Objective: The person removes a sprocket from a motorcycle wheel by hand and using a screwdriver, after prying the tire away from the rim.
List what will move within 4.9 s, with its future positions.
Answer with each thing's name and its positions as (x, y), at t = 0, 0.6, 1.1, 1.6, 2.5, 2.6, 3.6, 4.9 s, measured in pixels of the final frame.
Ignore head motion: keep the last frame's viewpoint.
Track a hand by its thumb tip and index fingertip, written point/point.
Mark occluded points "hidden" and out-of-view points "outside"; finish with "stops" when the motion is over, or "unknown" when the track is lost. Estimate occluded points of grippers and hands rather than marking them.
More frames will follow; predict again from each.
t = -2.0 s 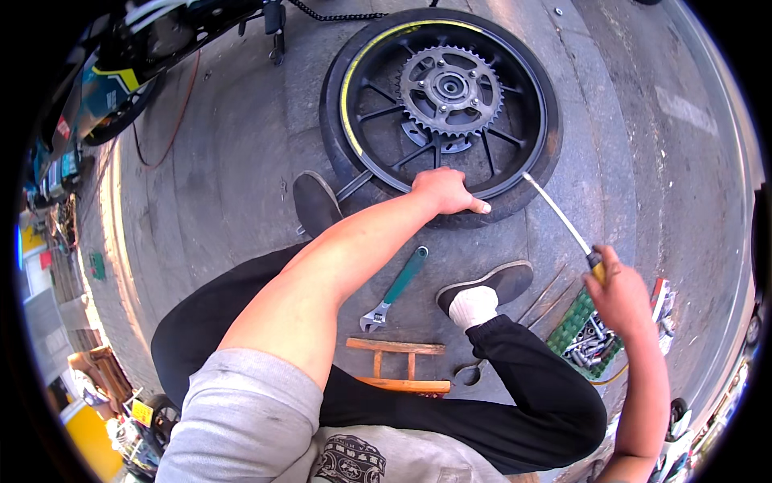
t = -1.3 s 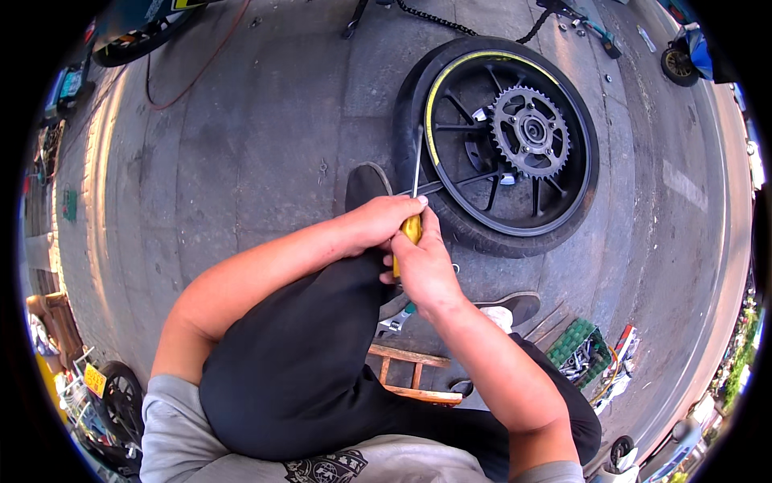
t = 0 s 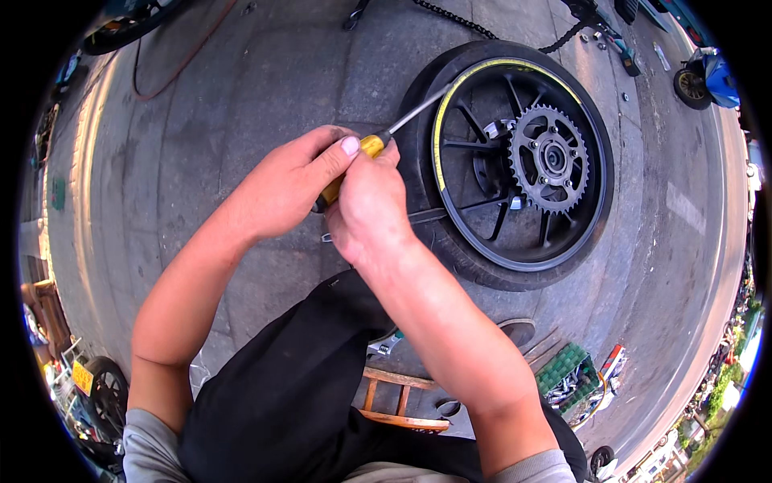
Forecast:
yellow-handled screwdriver: (390, 132) (359, 161) (378, 142) (352, 125) (356, 126) (347, 129) (352, 172) (297, 261)
motorcycle wheel with tire and yellow rim stripe: (509, 163) (509, 163) (509, 163) (509, 163) (511, 171) (502, 168) (511, 164) (468, 208)
flat steel tire lever: (419, 217) (419, 217) (419, 217) (407, 238) (299, 374) stops
left hand: (355, 138)/(359, 146) (339, 189)/(335, 165) (354, 138)/(349, 125) (319, 126)/(324, 116) (337, 120)/(321, 118) (331, 125)/(316, 120) (331, 194)/(313, 178) (263, 271)/(255, 257)
right hand: (352, 140)/(361, 133) (371, 207)/(366, 194) (410, 257)/(407, 252) (396, 215)/(384, 217) (403, 284)/(408, 276) (414, 231)/(437, 210) (415, 216)/(445, 189) (371, 204)/(404, 190)

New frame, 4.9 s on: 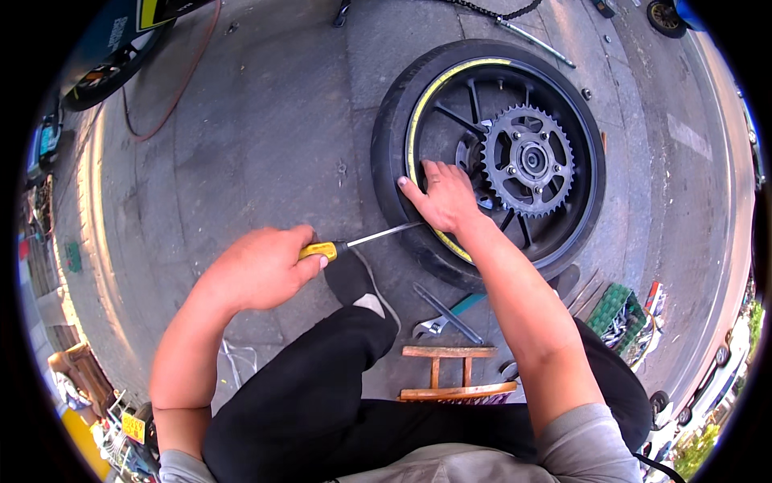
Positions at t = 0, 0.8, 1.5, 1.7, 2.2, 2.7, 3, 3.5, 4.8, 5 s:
yellow-handled screwdriver: (350, 244) (343, 245) (336, 239) (338, 239) (345, 227) (349, 230) (348, 230) (347, 234) (324, 189) (315, 158)
motorcycle wheel with tire and yellow rim stripe: (495, 165) (512, 211) (489, 176) (481, 177) (491, 171) stops
flat steel tire lever: (448, 314) (427, 304) (445, 316) (445, 316) (442, 310) (446, 301) (482, 299) (451, 126) (427, 123) (435, 123)
left hand: (318, 260)/(305, 250) (319, 268)/(302, 250) (323, 257)/(302, 261) (325, 254)/(306, 254) (330, 243)/(311, 244) (335, 245)/(317, 247) (333, 245)/(315, 247) (330, 251)/(311, 252) (310, 209)/(286, 214) (298, 177)/(273, 182)
right hand: (403, 181)/(429, 164) (428, 312)/(431, 300) (446, 257)/(446, 253) (441, 256)/(443, 256) (440, 325)/(450, 306) (443, 320)/(447, 309) (486, 328)/(477, 315) (513, 138)/(480, 115) (488, 120)/(451, 116) (502, 127)/(459, 119)

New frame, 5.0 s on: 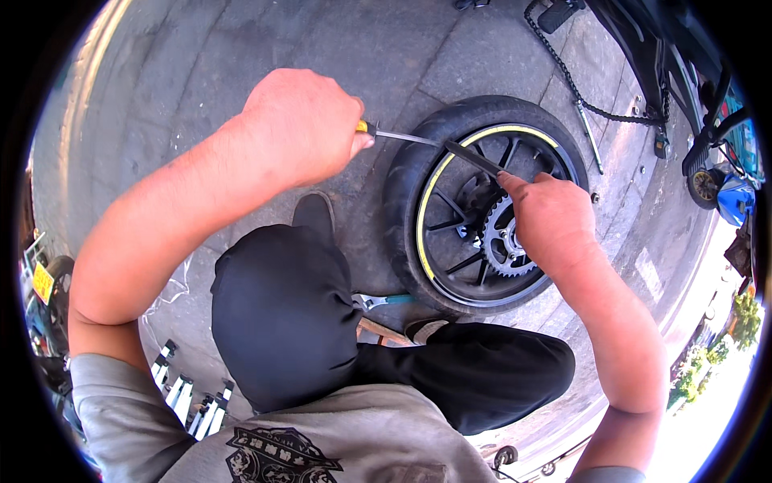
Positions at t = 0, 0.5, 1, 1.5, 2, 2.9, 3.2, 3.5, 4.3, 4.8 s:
yellow-handled screwdriver: (384, 134) (425, 146) (411, 152) (373, 162) (360, 158) stops
flat steel tire lever: (489, 167) (485, 161) (484, 168) (555, 192) (530, 89) (526, 91) (526, 58) (515, 75) (538, 96) (534, 102)
left hand: (360, 141)/(329, 127) (396, 149)/(363, 135) (395, 161)/(362, 144) (359, 174)/(328, 164) (339, 170)/(313, 161) (347, 177)/(325, 169) (349, 174)/(327, 167) (347, 180)/(328, 172) (351, 181)/(332, 172) (348, 175)/(329, 167)
right hand: (534, 209)/(507, 178) (530, 196)/(509, 174) (519, 207)/(501, 183) (570, 226)/(569, 195) (567, 76)/(559, 75) (554, 82)/(558, 75) (541, 39)/(542, 25) (530, 51)/(535, 37) (558, 88)/(569, 81) (556, 96)/(566, 90)

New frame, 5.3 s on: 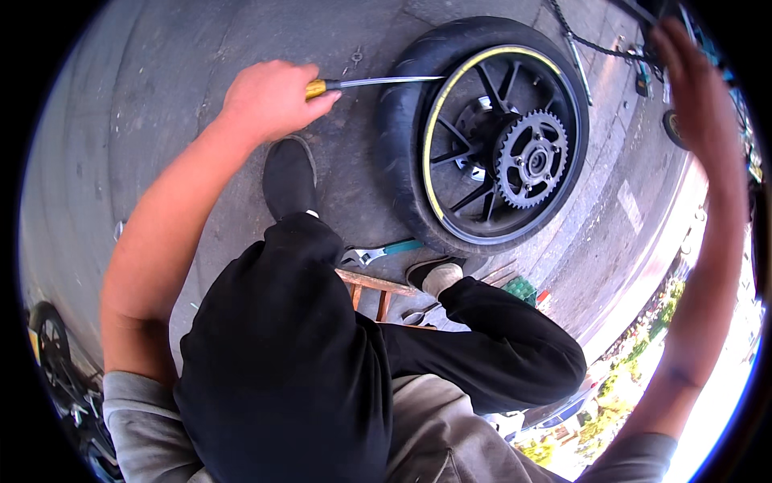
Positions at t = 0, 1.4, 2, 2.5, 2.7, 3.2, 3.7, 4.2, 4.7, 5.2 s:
yellow-handled screwdriver: (351, 83) (357, 82) (357, 84) (362, 87) (362, 102) (328, 119) (517, 232) (516, 252) (548, 196) (547, 194)
toothed metal sprocket: (532, 159) (532, 159) (532, 159) (532, 159) (532, 159) (532, 159) (532, 159) (532, 159) (532, 159) (515, 151)
flat steel tire lever: (639, 12) (401, 225) (384, 227) (383, 233) (373, 219) (340, 197) (364, 218) stops
left hand: (330, 95)/(297, 92) (341, 95)/(305, 91) (341, 97)/(309, 89) (341, 105)/(307, 96) (332, 130)/(302, 112) (324, 168)/(317, 162) (451, 52)/(430, 21) (469, 43)/(433, 23) (461, 100)/(450, 98) (478, 116)/(473, 116)
right hand: (648, 48)/(650, 26) (407, 201)/(395, 211) (395, 192)/(386, 204) (382, 201)/(379, 217) (366, 244)/(378, 249) (351, 219)/(354, 193) (490, 228)/(493, 228) (503, 241)/(504, 238) (525, 194)/(526, 183) (525, 183)/(522, 181)

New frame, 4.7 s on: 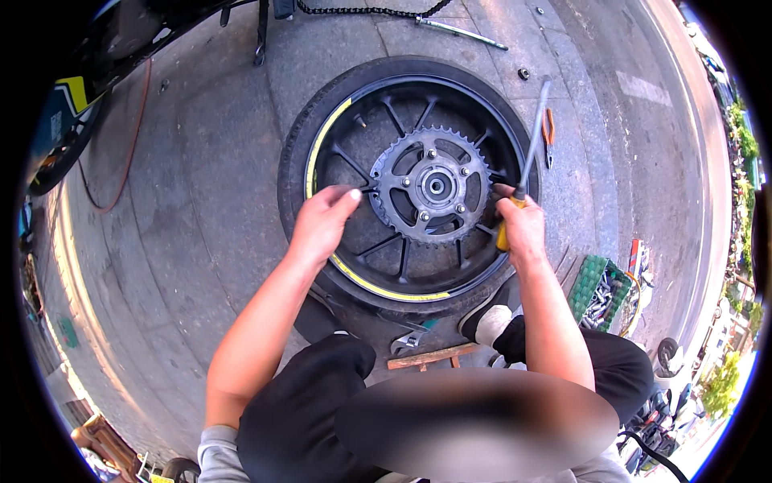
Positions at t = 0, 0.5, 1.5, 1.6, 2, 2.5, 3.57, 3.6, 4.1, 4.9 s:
yellow-handled screwdriver: (523, 182) (520, 182) (449, 92) (374, 86) (244, 130) (320, 152) (331, 120) (329, 120) (315, 124) (389, 64)
toothed metal sprocket: (434, 186) (434, 187) (314, 134) (263, 136) (204, 184) (217, 141) (209, 142) stops
left hand: (357, 192)/(358, 192) (383, 188)/(386, 188) (230, 138)/(243, 138) (195, 147)/(208, 146) (179, 214)/(185, 209) (195, 182)/(206, 180) (318, 185)/(292, 185) (318, 186)/(292, 186) (318, 185)/(292, 187) (321, 136)/(300, 136)
right hand: (498, 201)/(495, 188) (488, 193)/(491, 190) (400, 114)/(407, 111) (330, 113)/(339, 108) (229, 161)/(233, 151) (297, 187)/(310, 186) (386, 111)/(346, 106) (384, 111)/(344, 107) (369, 114)/(335, 109) (442, 65)/(412, 57)

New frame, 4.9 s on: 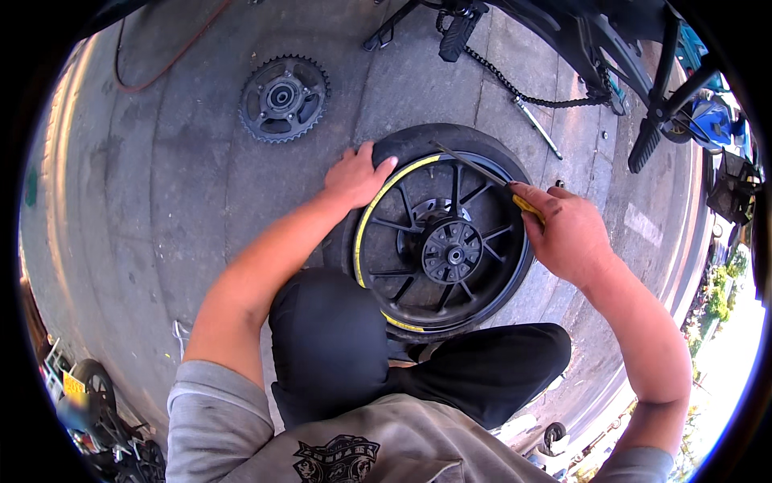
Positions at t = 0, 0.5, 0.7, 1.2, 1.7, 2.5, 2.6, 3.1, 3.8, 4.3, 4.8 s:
yellow-handled screwdriver: (501, 182) (490, 164) (517, 176) (549, 197) (542, 185) (565, 241) (564, 242) (562, 290) (563, 276) (546, 291) (554, 317)
left hand: (390, 162)/(367, 142) (402, 166)/(375, 150) (397, 158)/(371, 143) (432, 141)/(400, 124) (439, 145)/(418, 123) (422, 139)/(410, 118) (423, 141)/(411, 118) (426, 130)/(412, 109) (419, 128)/(406, 107) (428, 120)/(406, 99) (411, 328)/(406, 295)
right hand: (533, 216)/(518, 189) (521, 193)/(508, 169) (543, 200)/(533, 180) (567, 219)/(561, 201) (563, 208)/(557, 189) (571, 275)/(565, 254) (571, 277)/(562, 256) (563, 317)/(563, 299) (572, 310)/(566, 290) (544, 316)/(546, 298) (550, 341)/(559, 319)

